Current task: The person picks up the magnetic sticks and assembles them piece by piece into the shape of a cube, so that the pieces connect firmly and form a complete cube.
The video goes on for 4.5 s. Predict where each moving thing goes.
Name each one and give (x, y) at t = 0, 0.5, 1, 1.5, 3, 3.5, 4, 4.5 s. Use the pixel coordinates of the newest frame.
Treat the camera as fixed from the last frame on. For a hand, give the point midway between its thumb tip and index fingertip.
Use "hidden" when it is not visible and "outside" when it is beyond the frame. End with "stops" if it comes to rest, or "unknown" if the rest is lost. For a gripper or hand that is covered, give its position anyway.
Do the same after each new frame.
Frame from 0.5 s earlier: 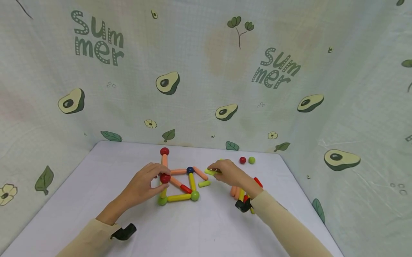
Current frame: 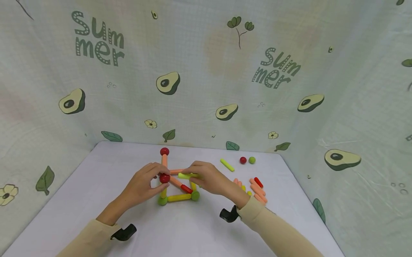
red magnetic ball: (243, 161) (243, 161) (243, 161) (243, 161) (243, 164) (228, 161) (205, 173) (200, 173)
left hand: (168, 182) (169, 182) (171, 181) (175, 180) stops
right hand: (185, 180) (177, 181) (185, 180) (197, 176) (243, 166) (228, 164) (205, 176) (199, 176)

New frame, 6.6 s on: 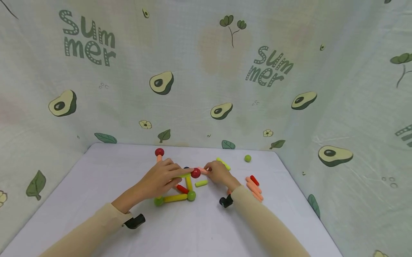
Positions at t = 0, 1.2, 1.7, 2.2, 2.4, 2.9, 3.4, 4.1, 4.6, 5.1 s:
peach magnetic stick: (203, 171) (198, 184) (193, 186) stops
left hand: (186, 178) (186, 178) (186, 179) (179, 180) (173, 179) (166, 183) stops
right hand: (206, 173) (196, 188) (192, 187) (191, 188) (191, 188) (192, 189) (217, 168) (228, 167) (228, 170) (222, 170)

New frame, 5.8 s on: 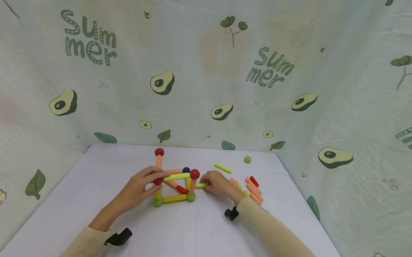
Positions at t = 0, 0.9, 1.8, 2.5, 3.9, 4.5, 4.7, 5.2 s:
short lime-green magnetic stick: (201, 186) (177, 193) (166, 186) stops
long lime-green magnetic stick: (223, 168) (223, 168) (223, 168) (223, 168) (218, 171) (207, 190) (202, 195) (187, 195)
right hand: (201, 188) (176, 197) (165, 189) (202, 188) (222, 174) (210, 194) (205, 200) (190, 200)

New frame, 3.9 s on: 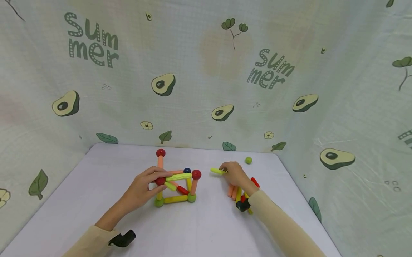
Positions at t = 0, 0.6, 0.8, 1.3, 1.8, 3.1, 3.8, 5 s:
long lime-green magnetic stick: (219, 171) (208, 191) (203, 196) (188, 195) (184, 195) (193, 196) (191, 199) (186, 194)
right hand: (222, 175) (211, 194) (206, 200) (191, 201) (186, 200) (190, 202) (189, 204) (183, 197)

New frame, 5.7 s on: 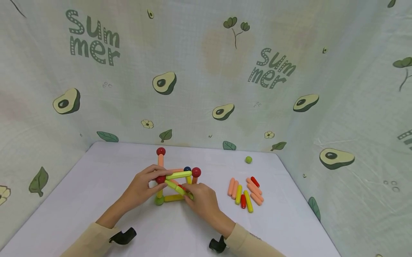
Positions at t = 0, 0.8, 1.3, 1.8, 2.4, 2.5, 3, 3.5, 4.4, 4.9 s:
magnetic stick-and-ball cube frame: (177, 183) (176, 182) (176, 182) (177, 179) (177, 177) (177, 176) (178, 176) (183, 175) (187, 175) (186, 174)
long lime-green magnetic stick: (179, 175) (178, 174) (178, 174) (178, 171) (174, 172) (176, 173) hidden hidden (173, 161) (172, 160)
red magnetic ball: (196, 172) (195, 171) (195, 171) (195, 173) (186, 177) (185, 177) (185, 177) (182, 180) (176, 177) (174, 176)
peach magnetic stick: (194, 181) (194, 181) (194, 181) (194, 184) (185, 189) (184, 190) (184, 189) (182, 192) (176, 189) (173, 189)
short lime-green magnetic stick: (171, 183) (170, 183) (170, 182) (170, 178) (165, 175) hidden hidden hidden hidden hidden
left hand: (169, 182) (168, 182) (167, 181) (167, 176) (175, 177) (180, 179) (184, 181) (181, 185) (179, 182) (176, 181)
right hand: (182, 194) (181, 191) (194, 189) (191, 194) (182, 199) (181, 199) (195, 180) (199, 187) (218, 185) (232, 186)

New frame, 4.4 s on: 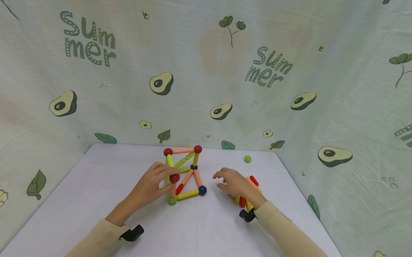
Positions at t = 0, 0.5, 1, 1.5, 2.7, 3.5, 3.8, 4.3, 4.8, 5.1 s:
peach magnetic stick: (230, 185) (230, 185) (222, 186) (216, 177) (186, 173) stops
green magnetic ball: (247, 159) (247, 159) (247, 159) (247, 159) (247, 159) (247, 159) (247, 159) (247, 162) (231, 161) (214, 165)
right hand: (216, 185) (231, 186) (225, 188) (218, 182) (189, 177) (231, 163) (244, 160) (247, 165) (231, 164) (213, 168)

